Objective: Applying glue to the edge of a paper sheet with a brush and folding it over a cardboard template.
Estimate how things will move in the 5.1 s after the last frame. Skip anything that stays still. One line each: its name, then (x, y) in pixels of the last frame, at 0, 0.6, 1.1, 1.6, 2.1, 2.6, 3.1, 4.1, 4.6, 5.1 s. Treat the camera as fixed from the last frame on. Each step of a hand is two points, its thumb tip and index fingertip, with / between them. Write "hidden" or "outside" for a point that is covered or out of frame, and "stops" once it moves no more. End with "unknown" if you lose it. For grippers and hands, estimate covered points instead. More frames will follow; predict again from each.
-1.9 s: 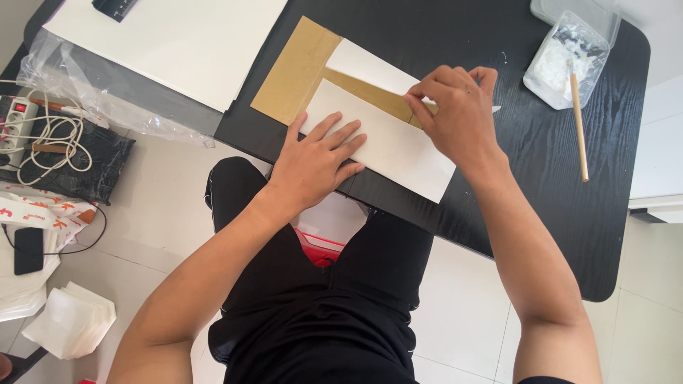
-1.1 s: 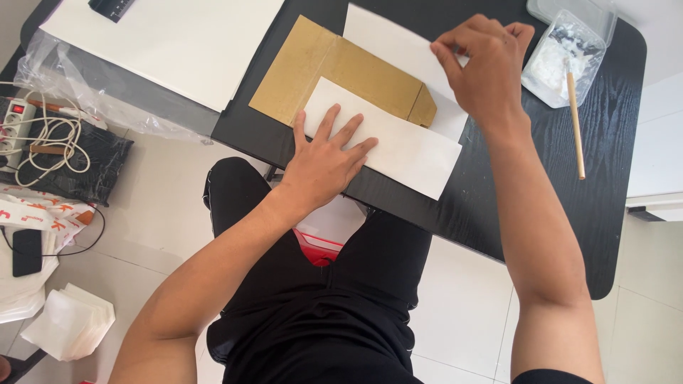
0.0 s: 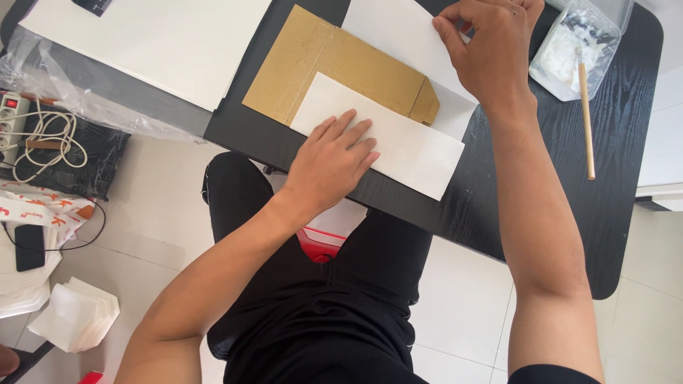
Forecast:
white paper sheet: (390, 130) (393, 123) (389, 106) stops
left hand: (375, 154)/(369, 145) (368, 159)/(369, 137) (366, 151)/(373, 134) (371, 150)/(377, 132) stops
right hand: (435, 19)/(441, 33) (423, 58)/(425, 66) (406, 86)/(412, 94) (398, 104)/(403, 104) (403, 99)/(408, 100) (399, 106)/(404, 106) (398, 106)/(403, 108) (400, 103)/(403, 105) (398, 108)/(402, 111) (393, 113)/(398, 114)

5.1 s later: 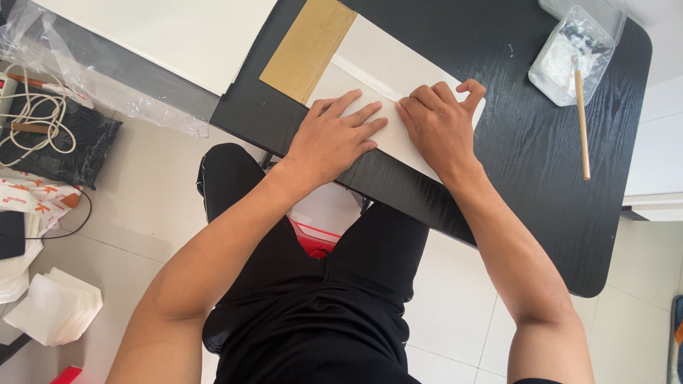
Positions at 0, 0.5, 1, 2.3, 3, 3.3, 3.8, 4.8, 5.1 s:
white paper sheet: (393, 96) (393, 96) (390, 98) (397, 94) (393, 112) (381, 121) stops
brown cardboard template: (308, 49) (308, 49) (308, 49) (308, 49) (364, 16) (394, 18) (391, 13) (397, 12) (397, 12)
left hand: (377, 142)/(386, 123) (377, 142)/(386, 122) (372, 143)/(385, 119) (377, 141)/(385, 124) (346, 110)/(352, 90) (327, 88)/(344, 74) (340, 86)/(345, 74) (384, 56)/(379, 52) (384, 56)/(380, 57)
right hand: (401, 106)/(405, 108) (405, 109)/(404, 112) (365, 96)/(371, 63) (380, 152)/(412, 103) (418, 169)/(438, 129) (399, 98)/(392, 76) (398, 68)/(395, 32) (412, 66)/(399, 30) (409, 68)/(399, 30)

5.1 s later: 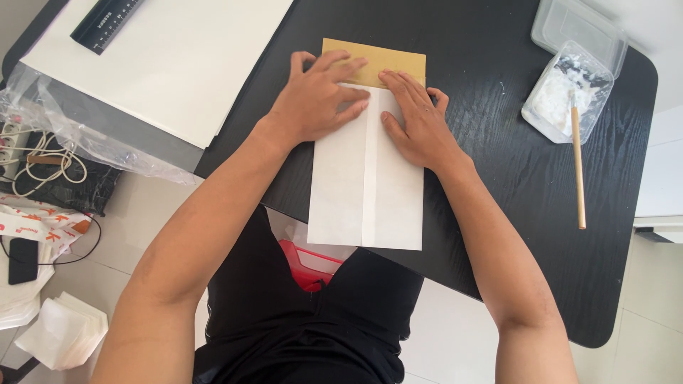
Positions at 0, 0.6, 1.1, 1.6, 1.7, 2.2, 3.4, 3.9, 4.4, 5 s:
left hand: (365, 103)/(363, 102) (369, 125)/(368, 117) (372, 120)/(368, 103) (365, 112)/(367, 99) (366, 114)/(372, 107) (370, 115)/(367, 110) (376, 148)/(358, 150) (362, 175)/(351, 176) (361, 180)/(388, 160) (365, 184)/(375, 160)
right hand: (390, 113)/(380, 77) (387, 113)/(382, 76) (387, 113)/(383, 75) (370, 124)/(380, 78) (377, 116)/(382, 78) (390, 114)/(381, 84) (388, 111)/(373, 94) stops

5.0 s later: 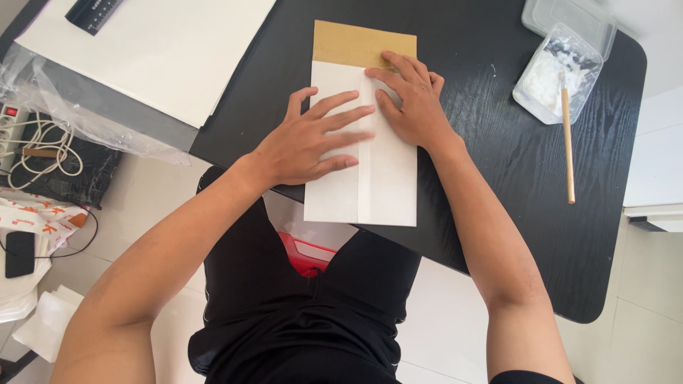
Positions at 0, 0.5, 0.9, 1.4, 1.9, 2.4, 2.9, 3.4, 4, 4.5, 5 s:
white paper sheet: (363, 144) (364, 143) (364, 142) (367, 135) (379, 125) (378, 127) (380, 125) (379, 126) stops
brown cardboard template: (365, 46) (365, 46) (365, 46) (373, 38) (395, 34) stops
left hand: (358, 160)/(368, 137) (357, 163)/(364, 148) (355, 185)/(355, 172) (355, 186)/(352, 175) (359, 207)/(361, 183) (350, 213)/(359, 193) (346, 226)/(377, 189) (352, 224)/(358, 201) (345, 228)/(368, 194) (348, 227)/(362, 195) (346, 224)/(355, 199)
right hand: (383, 91)/(366, 75) (382, 91)/(367, 75) (382, 92)/(367, 74) (389, 87)/(375, 69) (407, 79)/(394, 60) (405, 79)/(394, 58) (407, 79)/(394, 61) (406, 80)/(393, 62) (402, 80)/(393, 62) stops

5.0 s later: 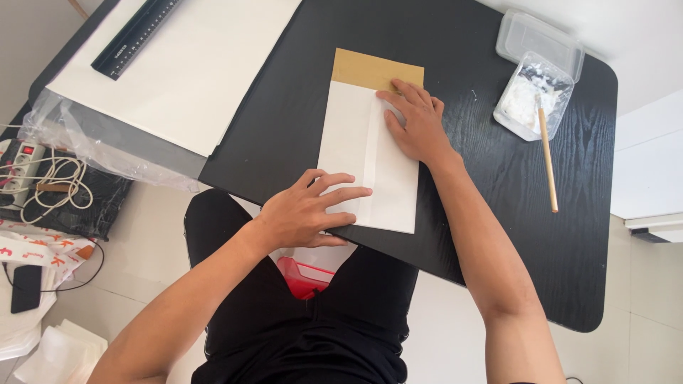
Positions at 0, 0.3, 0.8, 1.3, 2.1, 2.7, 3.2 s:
left hand: (344, 245)/(350, 220) (343, 246)/(351, 222) (344, 247)/(356, 221) (346, 245)/(360, 215) (347, 247)/(343, 219) (362, 233)/(354, 189) (357, 216)/(362, 177)

